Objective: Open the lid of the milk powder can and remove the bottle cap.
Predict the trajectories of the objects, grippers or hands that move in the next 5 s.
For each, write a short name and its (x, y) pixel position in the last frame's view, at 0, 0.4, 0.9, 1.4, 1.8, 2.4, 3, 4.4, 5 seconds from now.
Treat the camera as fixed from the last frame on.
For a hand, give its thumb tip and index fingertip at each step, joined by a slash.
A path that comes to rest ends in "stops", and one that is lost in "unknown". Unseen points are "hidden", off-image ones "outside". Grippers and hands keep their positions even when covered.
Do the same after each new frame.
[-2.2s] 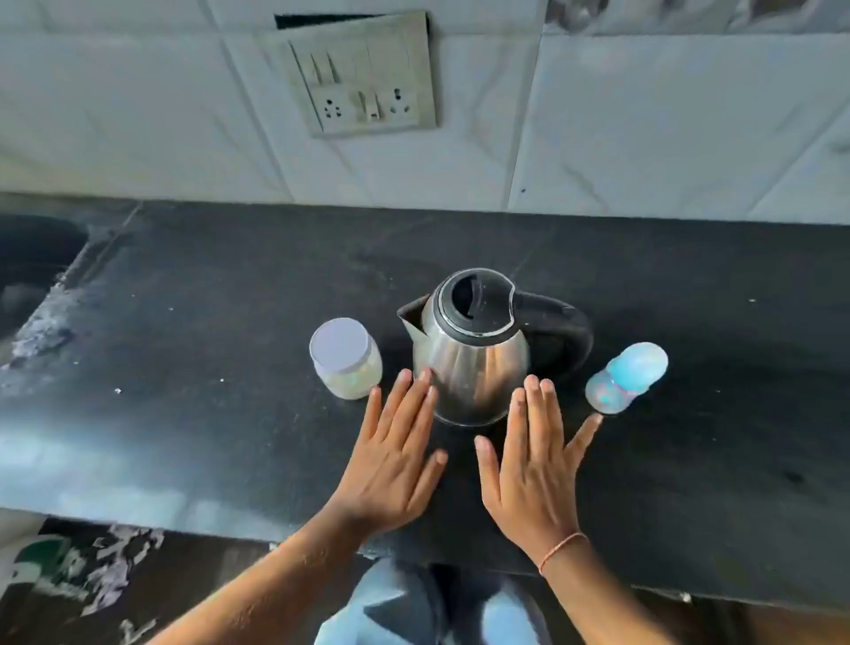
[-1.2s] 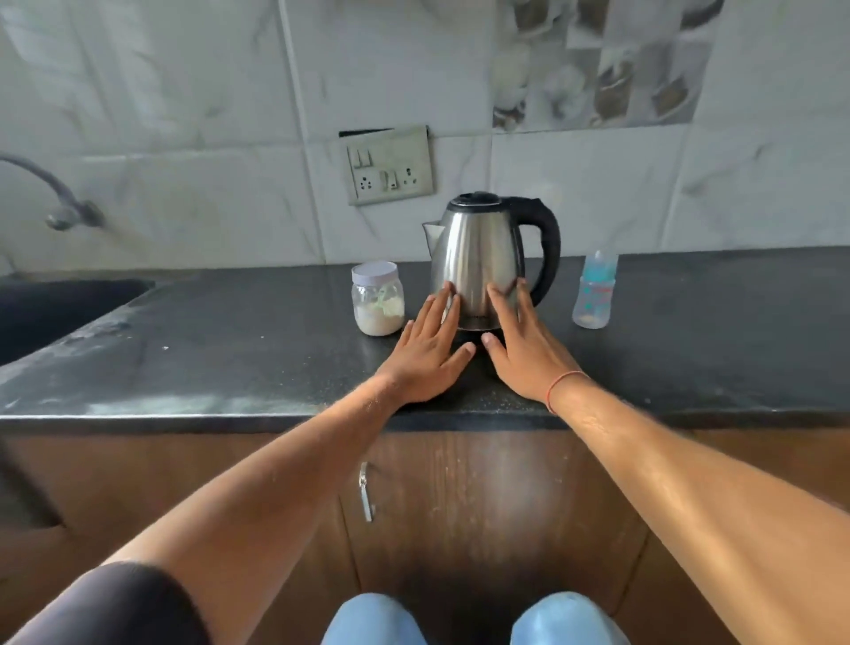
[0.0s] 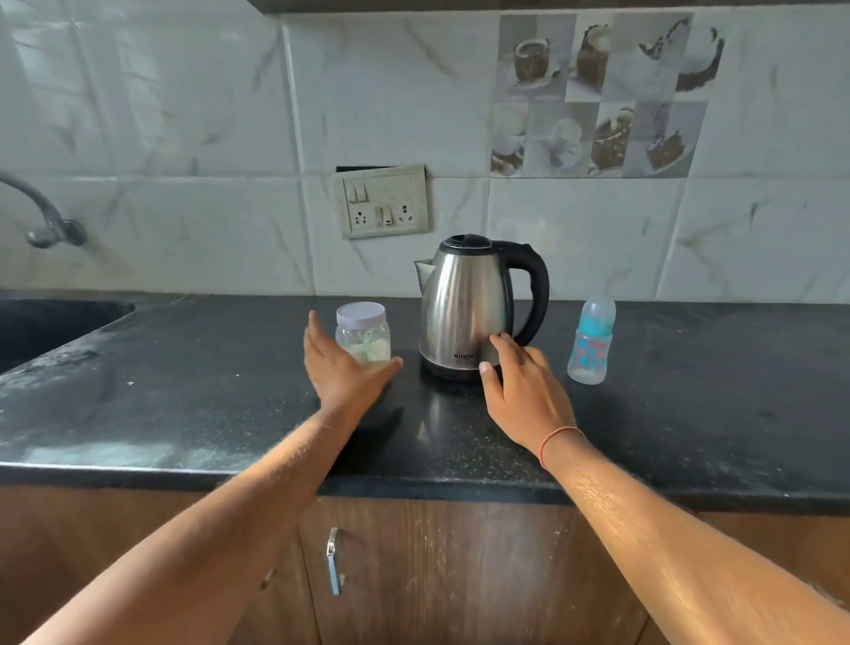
clear milk powder jar: (364, 342) (387, 357) (451, 386) stops
pale lavender jar lid: (361, 314) (385, 325) (451, 350) stops
left hand: (401, 363)/(314, 315) (420, 378)/(386, 356) (489, 429)/(436, 367) (479, 428)/(448, 375) (478, 433)/(455, 383) (482, 430)/(453, 379) stops
right hand: (487, 365)/(495, 338) (490, 362)/(494, 346) (489, 332)/(483, 334) (416, 362)/(460, 348) (430, 375)/(444, 347) (445, 368)/(421, 339) (432, 356)/(434, 340) (432, 353)/(418, 317) (431, 366)/(418, 317)

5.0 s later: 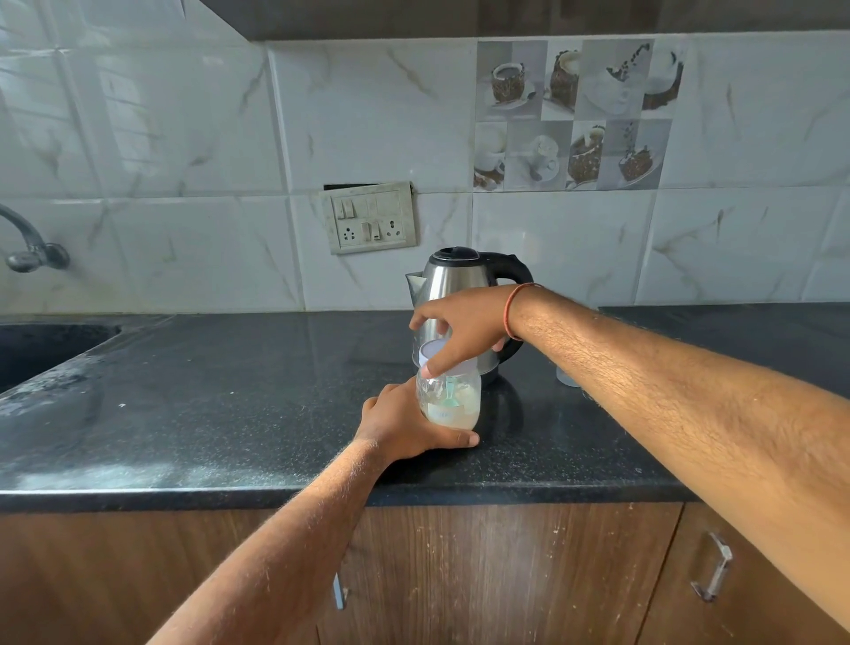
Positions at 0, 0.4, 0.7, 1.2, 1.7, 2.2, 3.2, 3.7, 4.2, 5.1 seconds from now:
clear milk powder jar: (449, 394) (449, 393) (449, 394) (449, 394) (449, 389) (448, 388) (448, 389) (448, 386) (424, 381) (358, 355)
pale lavender jar lid: (442, 354) (443, 353) (443, 353) (442, 355) (471, 324) (597, 419) (634, 376) stops
patterned baby bottle: (567, 376) (567, 376) (567, 376) (567, 376) (567, 376) (567, 376) (567, 376) (584, 368) (532, 411) (491, 395)
clear bottle cap: (585, 315) (585, 315) (585, 315) (585, 315) (585, 315) (585, 315) (585, 315) (572, 325) (503, 351) (473, 349)
teal bottle ring with nipple: (582, 330) (582, 330) (582, 330) (582, 330) (582, 330) (582, 330) (582, 330) (568, 340) (500, 368) (473, 366)
small mint green scoop: (450, 390) (449, 390) (449, 390) (450, 391) (451, 380) (449, 380) (450, 380) (449, 378) (425, 373) (360, 347)
left hand: (479, 434)/(446, 385) (480, 434)/(446, 384) (480, 436)/(447, 387) (479, 434)/(446, 385) (479, 438)/(449, 383) (480, 437)/(449, 387) (481, 436)/(449, 388) (479, 432)/(448, 384) (457, 426)/(427, 391) (382, 368)/(298, 334)
right hand: (428, 374)/(412, 327) (426, 370)/(418, 326) (427, 373)/(418, 321) (439, 376)/(419, 334) (467, 353)/(451, 303) (576, 433)/(590, 385) (591, 371)/(619, 336) (542, 373)/(568, 354) (475, 412)/(495, 379) (457, 414)/(469, 382)

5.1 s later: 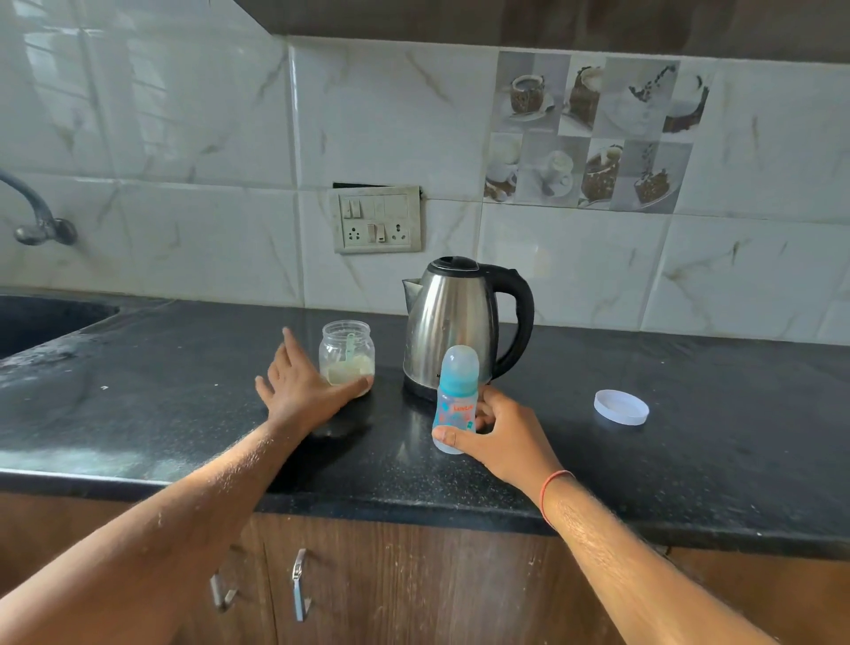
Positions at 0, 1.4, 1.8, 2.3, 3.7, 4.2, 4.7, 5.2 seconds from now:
clear bottle cap: (460, 364) (449, 367) (507, 314) (565, 372) (556, 384) stops
left hand: (369, 373)/(287, 331) (459, 450)/(443, 407) (461, 451)/(445, 411) (462, 452)/(446, 411) (461, 452)/(447, 419) (463, 453)/(447, 420) (463, 449)/(443, 414) (471, 455)/(447, 420)
right hand: (438, 430)/(456, 397) (433, 376)/(449, 350) (497, 315)/(501, 294) (551, 392)/(568, 364) (428, 387)/(449, 356) (435, 382)/(463, 347) (435, 385)/(460, 352) (440, 390)/(447, 359)

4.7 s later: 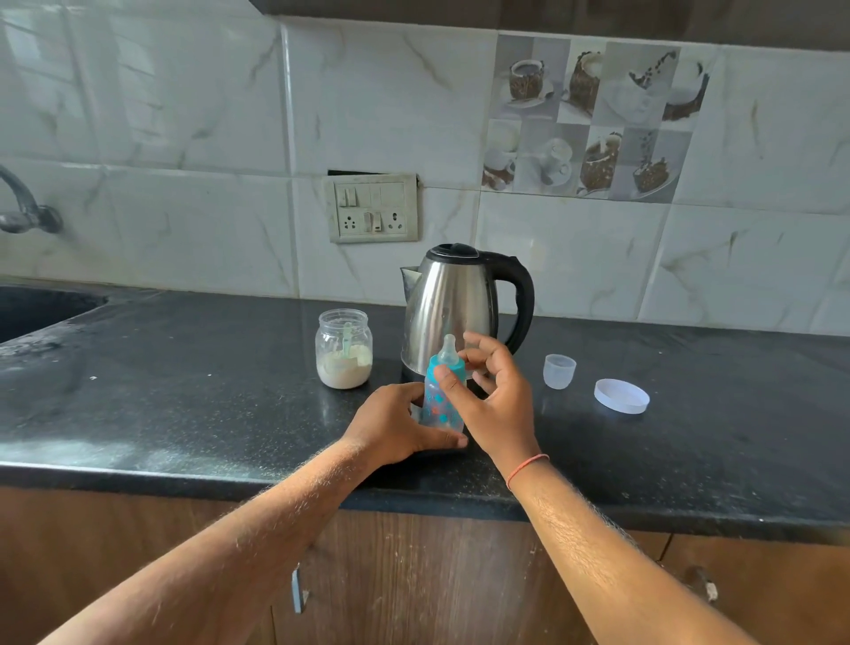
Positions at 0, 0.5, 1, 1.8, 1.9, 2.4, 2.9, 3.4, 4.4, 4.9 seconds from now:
teal bottle ring with nipple: (448, 363) (454, 364) (452, 364) (452, 364) (452, 364) (452, 364) (452, 362) (452, 362) (452, 361) (475, 345)
left hand: (464, 438)/(442, 404) (472, 443)/(447, 410) stops
right hand: (436, 373)/(461, 340) (440, 378)/(447, 347) (441, 376)/(464, 339) (444, 380)/(462, 339) (451, 382)/(462, 340) (441, 383)/(459, 338) (455, 378)/(461, 337) (441, 379)/(457, 336) (445, 375)/(462, 334) (463, 366)/(487, 344)

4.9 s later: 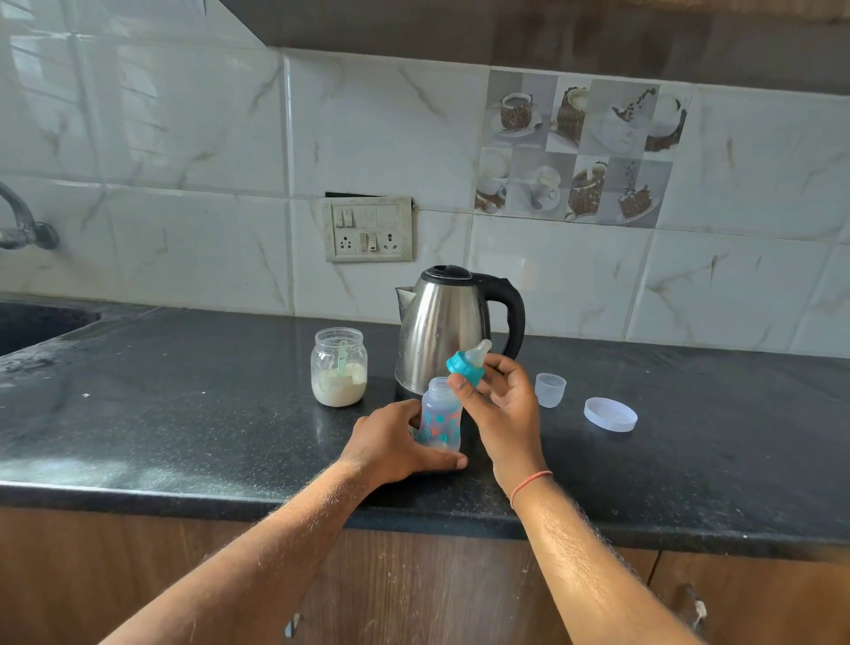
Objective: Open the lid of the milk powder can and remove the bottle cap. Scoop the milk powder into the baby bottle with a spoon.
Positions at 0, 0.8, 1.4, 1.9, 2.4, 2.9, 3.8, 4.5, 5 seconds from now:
clear milk powder jar: (339, 367) (339, 367) (339, 367) (339, 367) (339, 367) (339, 367) (363, 367) stops
teal bottle ring with nipple: (467, 364) (566, 352) (550, 376) stops
small mint green scoop: (341, 356) (341, 356) (341, 356) (341, 356) (341, 356) (341, 356) hidden (380, 361) (373, 351)
left hand: (471, 461)/(438, 417) (468, 459)/(438, 419) (468, 456)/(440, 412) (467, 455)/(438, 415) (456, 456)/(432, 408) (350, 392)/(298, 341) (376, 403)/(353, 345) stops
right hand: (456, 384)/(479, 363) (550, 352)/(565, 341) (535, 381)/(554, 362) (517, 381)/(559, 334) (421, 427)/(445, 380) (421, 422)/(452, 374) (369, 342)/(357, 339) (382, 355)/(382, 342) (371, 345)/(371, 338)

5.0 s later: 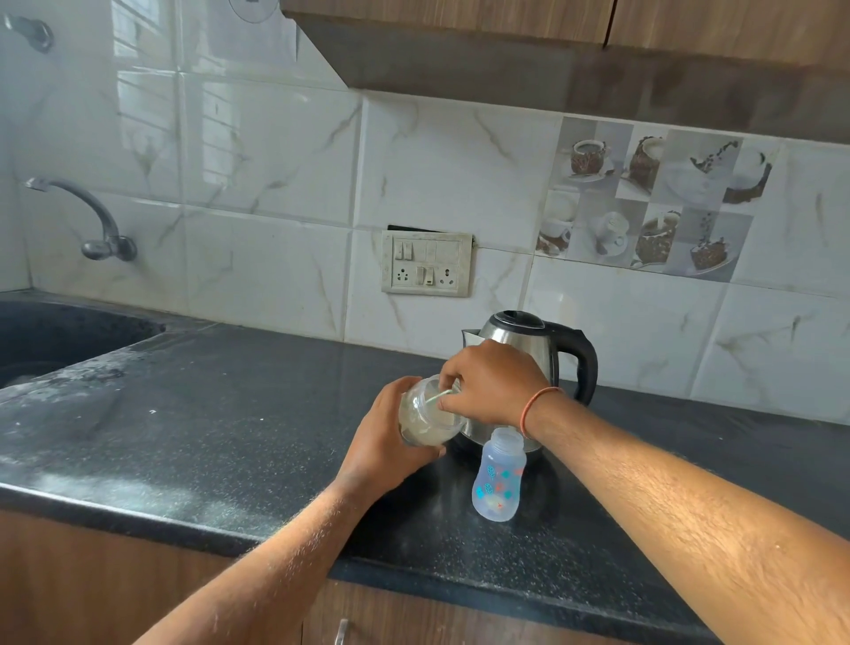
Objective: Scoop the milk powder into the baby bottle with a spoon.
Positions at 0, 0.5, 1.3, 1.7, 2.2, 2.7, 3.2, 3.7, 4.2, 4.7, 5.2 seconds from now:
small mint green scoop: (440, 396) (435, 395) (428, 394) (454, 380) (531, 410) (524, 423) (517, 437) (522, 399) (443, 391) (437, 401) (431, 390)
right hand: (441, 392)/(440, 384) (431, 395)/(439, 396) (443, 378)/(447, 391) (477, 368)/(474, 384) (551, 389)/(554, 409) (533, 404)/(539, 420) (529, 442)/(531, 442) (547, 377)/(543, 396) (441, 383)/(456, 403) (436, 400)/(451, 418) (448, 370)/(449, 383)

